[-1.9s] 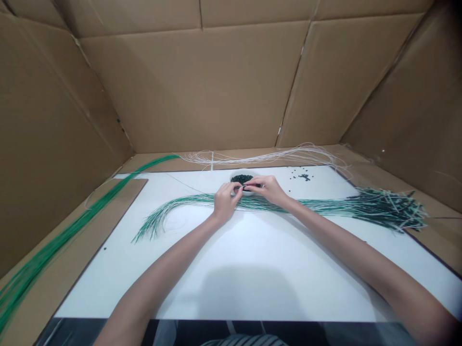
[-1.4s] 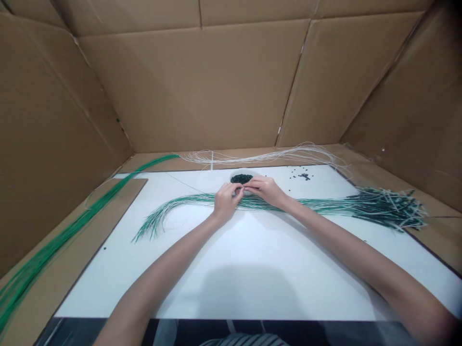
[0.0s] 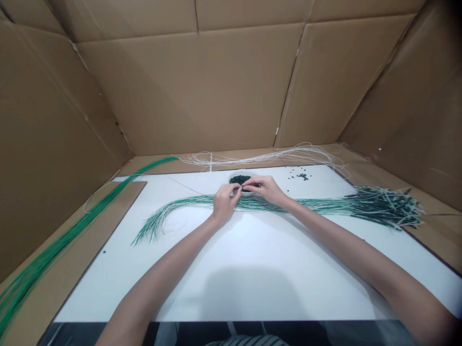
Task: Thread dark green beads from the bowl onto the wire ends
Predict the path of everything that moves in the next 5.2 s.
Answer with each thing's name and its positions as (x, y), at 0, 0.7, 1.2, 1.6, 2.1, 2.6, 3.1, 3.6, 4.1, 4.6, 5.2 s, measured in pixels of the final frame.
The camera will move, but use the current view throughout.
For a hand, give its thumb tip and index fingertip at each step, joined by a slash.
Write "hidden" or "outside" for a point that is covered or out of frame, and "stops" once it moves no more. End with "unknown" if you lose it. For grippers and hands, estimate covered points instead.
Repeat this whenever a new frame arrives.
right hand: (245, 188)/(242, 187) (245, 188)/(243, 187) (246, 188)/(244, 189) (247, 186)/(245, 188) (254, 178)/(252, 181) (246, 186)/(244, 185) stops

